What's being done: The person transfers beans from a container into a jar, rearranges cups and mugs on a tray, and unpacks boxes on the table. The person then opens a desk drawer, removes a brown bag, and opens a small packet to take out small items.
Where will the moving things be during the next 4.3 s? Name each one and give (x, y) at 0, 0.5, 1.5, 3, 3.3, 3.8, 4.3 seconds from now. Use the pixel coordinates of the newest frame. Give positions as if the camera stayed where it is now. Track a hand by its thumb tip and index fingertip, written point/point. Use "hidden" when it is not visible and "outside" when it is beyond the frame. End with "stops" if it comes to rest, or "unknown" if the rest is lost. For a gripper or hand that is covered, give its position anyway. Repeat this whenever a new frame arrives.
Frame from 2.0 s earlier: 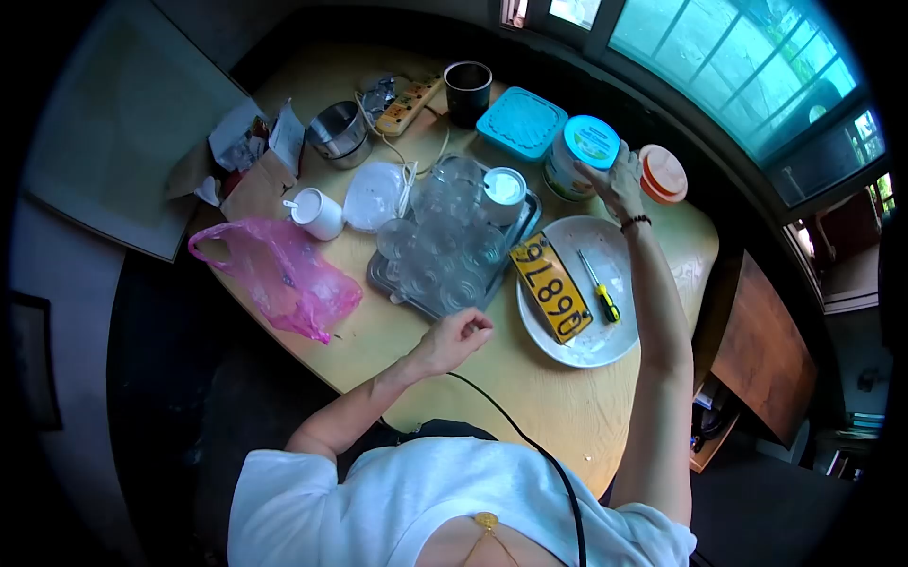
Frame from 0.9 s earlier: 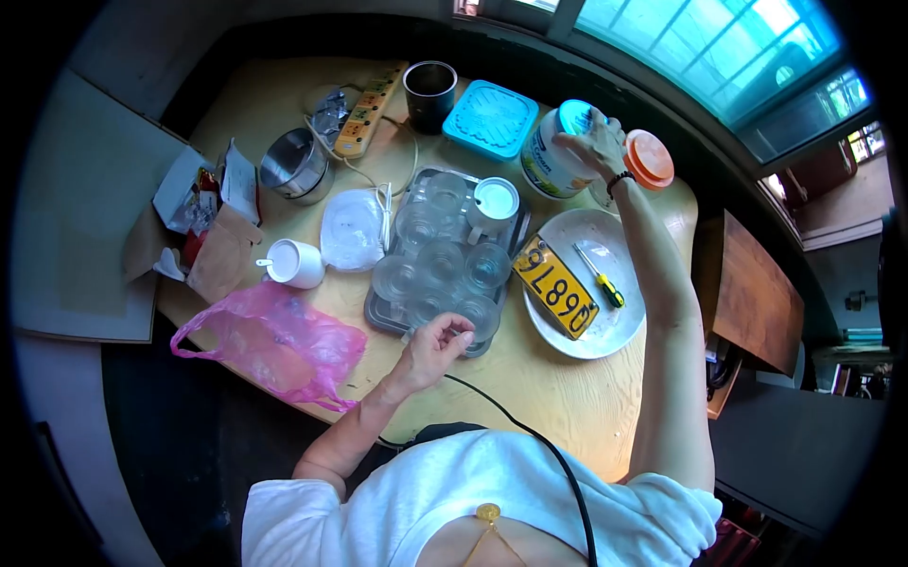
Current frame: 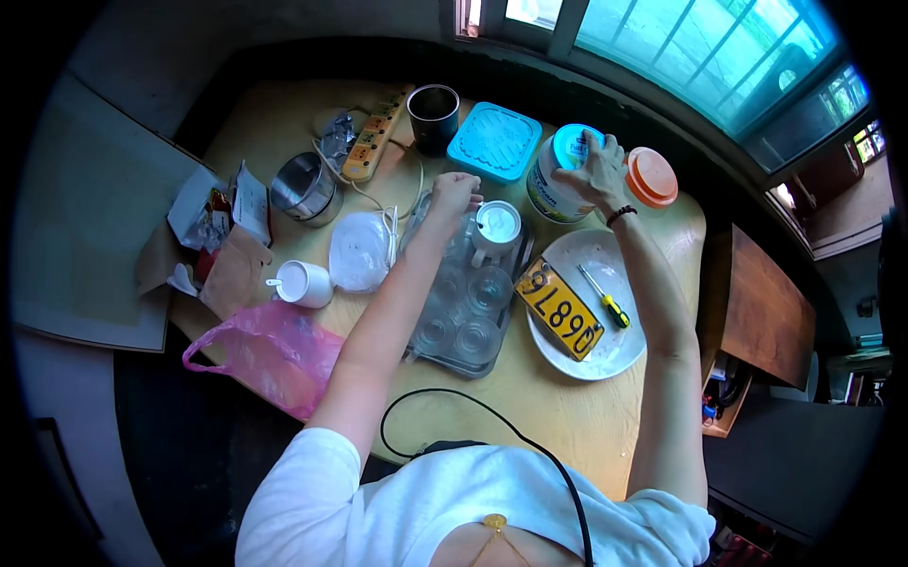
square blue container with white interior: (494, 150) (494, 147) (548, 417) (536, 451) stops
square blue plastic lid: (495, 140) (495, 137) (546, 401) (417, 411) stops
clear plastic jar: (633, 193) (633, 193) (690, 361) (628, 446) (556, 461) (601, 467) (512, 543)
orange screw lid: (651, 176) (651, 176) (730, 334) (692, 440) (626, 460) (667, 478) (574, 528)
left hand: (477, 177)/(475, 180) (489, 152)/(485, 150) (518, 423)/(526, 408) (451, 469)/(440, 425) (507, 510)/(522, 433) (566, 501)/(576, 451) outside/(529, 505)
right hand: (561, 176)/(588, 134) (608, 163)/(651, 137) (704, 382)/(759, 334) (660, 480)/(709, 437) (618, 493)/(635, 446) (651, 520)/(694, 466) (575, 549)/(576, 497)

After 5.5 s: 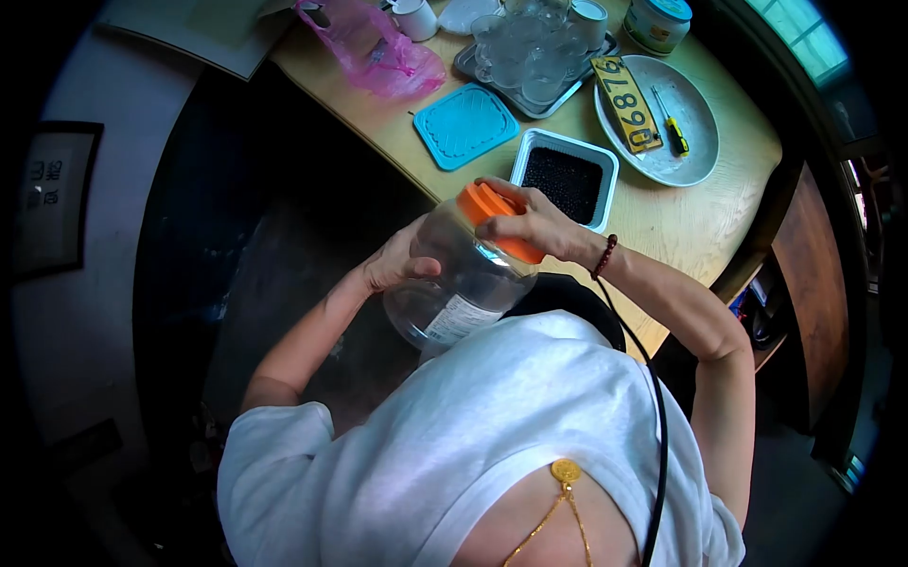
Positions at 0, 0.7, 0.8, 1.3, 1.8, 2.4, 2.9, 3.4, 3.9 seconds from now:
square blue container with white interior: (563, 180) (563, 180) (563, 180) (563, 180) (563, 180) (563, 180) (566, 179) (491, 153) (520, 139)
clear plastic jar: (454, 275) (457, 262) (455, 262) (472, 267) (462, 270) (475, 272) (714, 210) (630, 201) (636, 202)
orange screw lid: (499, 223) (526, 220) (522, 220) (550, 244) (628, 194) (684, 220) stops
black beans: (562, 183) (562, 183) (562, 183) (562, 183) (562, 183) (562, 183) (564, 184) (486, 160) (490, 144)
left hand: (438, 269)/(458, 211) (449, 257)/(460, 195) (443, 252)/(466, 193) (462, 274)/(482, 200) (415, 252)/(462, 222) (423, 273)/(476, 203) (520, 186)/(518, 187) (445, 178)/(444, 181) (472, 178)/(472, 167)
right hand: (484, 228)/(479, 193) (496, 208)/(509, 202) (518, 243)/(498, 179) (533, 213)/(534, 218) (639, 229)/(622, 154) (547, 261)/(541, 251) (758, 267)/(759, 255) (676, 219)/(677, 221) (506, 163)/(521, 112)

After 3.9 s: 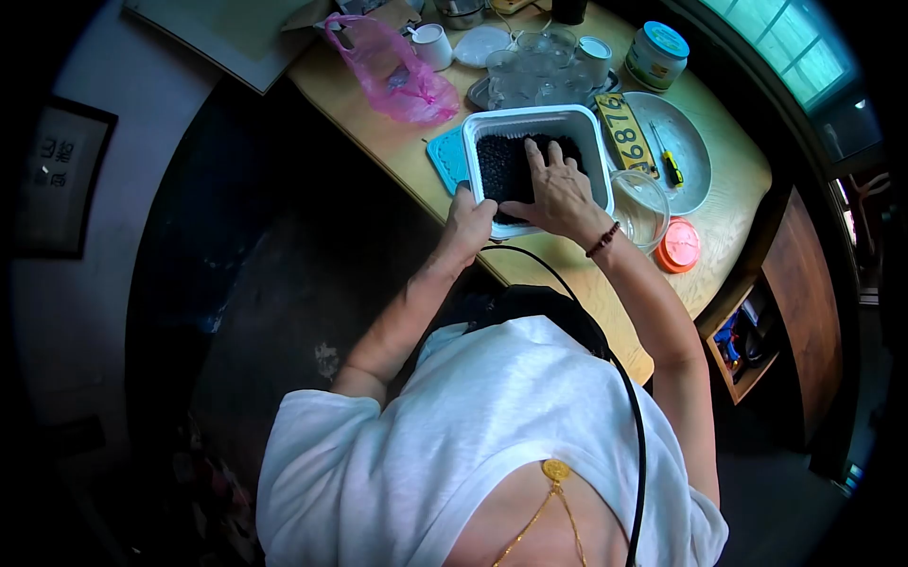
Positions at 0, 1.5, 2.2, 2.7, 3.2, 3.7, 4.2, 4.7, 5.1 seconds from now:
square blue container with white interior: (536, 167) (622, 132) (644, 148) (649, 148) (651, 162) (646, 175) (642, 169) (530, 125) (470, 180)
black beans: (511, 170) (604, 130) (621, 156) (623, 166) (625, 193) (608, 221) stops
left hand: (490, 201)/(490, 191) (570, 138)/(567, 115) (595, 142)/(599, 112) (604, 153)/(611, 114) (604, 174)/(615, 135) (608, 187)/(611, 149) (603, 182)/(597, 144) (502, 175)/(494, 155) (442, 227)/(438, 216)
right hand: (522, 189)/(538, 143) (676, 159)/(665, 166) (684, 176)/(672, 177) (684, 183)/(673, 182) (682, 190)/(674, 186) (676, 193)/(671, 189) (664, 199)/(665, 183) (671, 247)/(700, 238) (664, 245)/(697, 236)

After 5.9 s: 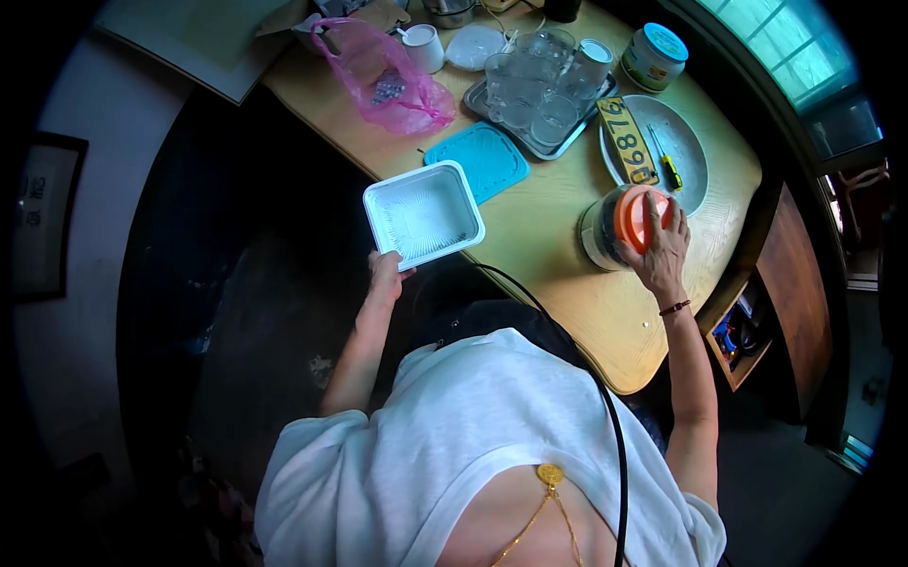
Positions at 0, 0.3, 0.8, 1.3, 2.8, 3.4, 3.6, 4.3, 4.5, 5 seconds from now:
square blue container with white interior: (423, 214) (414, 213) (372, 222) (383, 212) (489, 140) (615, 34) (613, 31) (597, 32) stops
square blue plastic lid: (482, 159) (482, 159) (482, 159) (486, 199) (488, 132) (618, 24) (616, 24) (600, 26) stops
left hand: (398, 255)/(395, 244) (378, 249)/(376, 239) (334, 243)/(337, 245) (340, 230)/(334, 224) (393, 125)/(416, 116) (400, 140)/(403, 141) (388, 137)/(391, 142) (377, 128)/(354, 113) (366, 108)/(339, 96) (335, 118)/(336, 116)
right hand: (623, 241)/(651, 194) (580, 227)/(598, 189) (443, 248)/(453, 205) (485, 205)/(515, 175) (501, 131)/(504, 129) (608, 16)/(611, 21) (601, 16)/(599, 19) (589, 5)/(592, 11) (481, 31)/(476, 37) (485, 52)/(483, 59)

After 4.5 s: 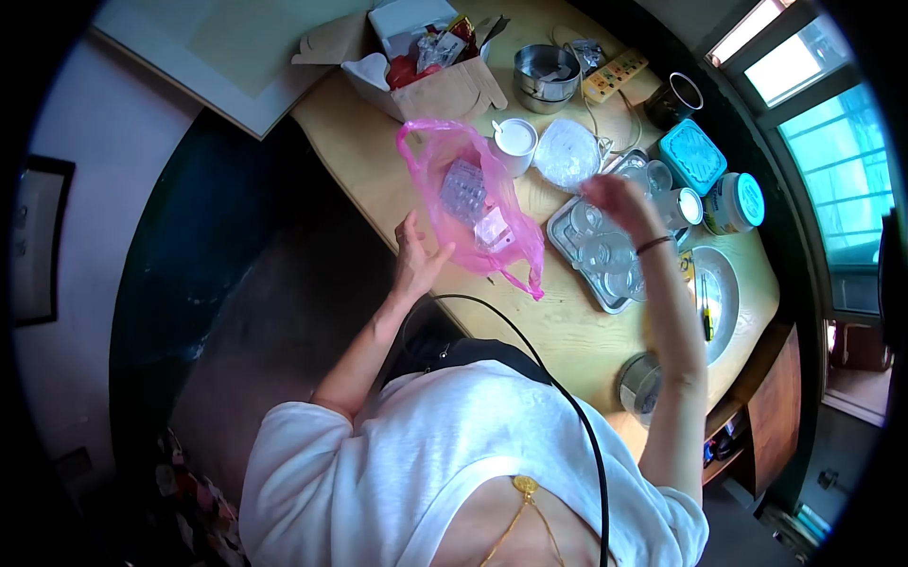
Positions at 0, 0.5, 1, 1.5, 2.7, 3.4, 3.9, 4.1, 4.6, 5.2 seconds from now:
plastic-wrapped translucent white container: (566, 153) (570, 152) (588, 114) (557, 153) (668, 296) (704, 313) stops
pink plastic bag with pill packs: (472, 203) (472, 203) (472, 203) (472, 203) (472, 203) (472, 203) (472, 203) (472, 203) (478, 208) (526, 195)
left hand: (451, 246)/(414, 213) (407, 242)/(403, 229) (381, 178)/(381, 161) (512, 157)/(533, 128) (642, 308)/(640, 277) (538, 286)/(537, 279) (445, 220)/(434, 200) (401, 210)/(383, 179) (456, 204)/(461, 174) (456, 170)/(464, 188)
right hand: (600, 173)/(590, 176) (575, 161)/(567, 164) (588, 130)/(588, 135) (578, 259)/(562, 241) (660, 326)/(667, 295) (709, 319)/(705, 316) (717, 310)/(729, 303) (733, 302)/(741, 285) (493, 253)/(522, 196) (516, 201)/(522, 192)

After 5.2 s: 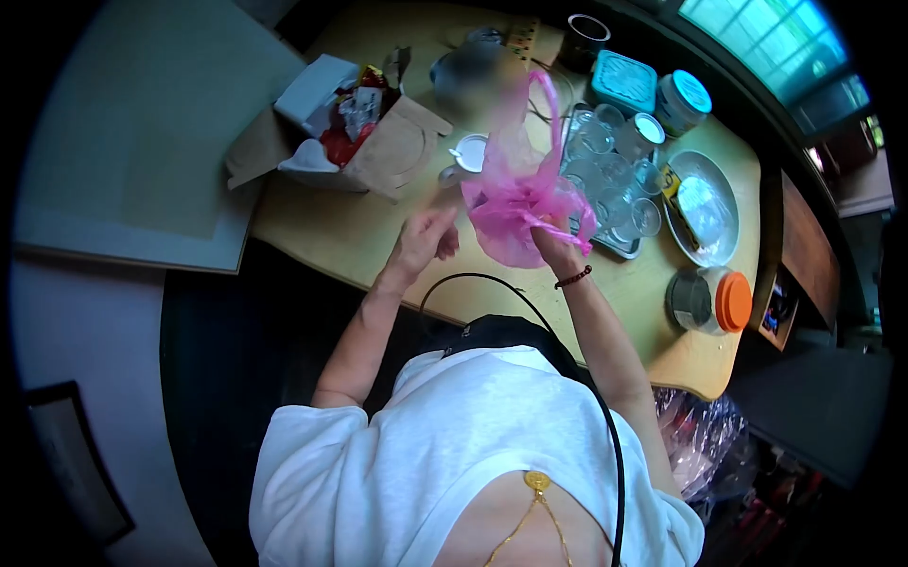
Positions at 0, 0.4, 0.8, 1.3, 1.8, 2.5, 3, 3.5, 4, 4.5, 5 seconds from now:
pink plastic bag with pill packs: (522, 203) (515, 218) (546, 203) (523, 163) (474, 61) (476, 70) (451, 67) stops
white lidded mug: (472, 157) (472, 157) (472, 157) (472, 157) (472, 157) (478, 161) (673, 144) (697, 156) (690, 156) (682, 145) (672, 149)
left hand: (452, 214)/(465, 226) (492, 215)/(531, 219) (521, 203)/(533, 190) (532, 191)/(538, 185) (454, 69)/(448, 61) (469, 80)/(474, 47) (572, 88)/(578, 67) (658, 137)/(659, 125) (647, 140)/(663, 132) (650, 142)/(659, 116) (643, 133)/(657, 109)
right hand: (514, 212)/(513, 201) (495, 242)/(502, 215) (560, 216)/(565, 199) (521, 212)/(528, 186) (493, 196)/(511, 165) (479, 167)/(489, 133) (678, 147)/(699, 121) (704, 154)/(725, 143) (696, 153)/(717, 143) (687, 142)/(709, 133) (679, 144)/(699, 138)

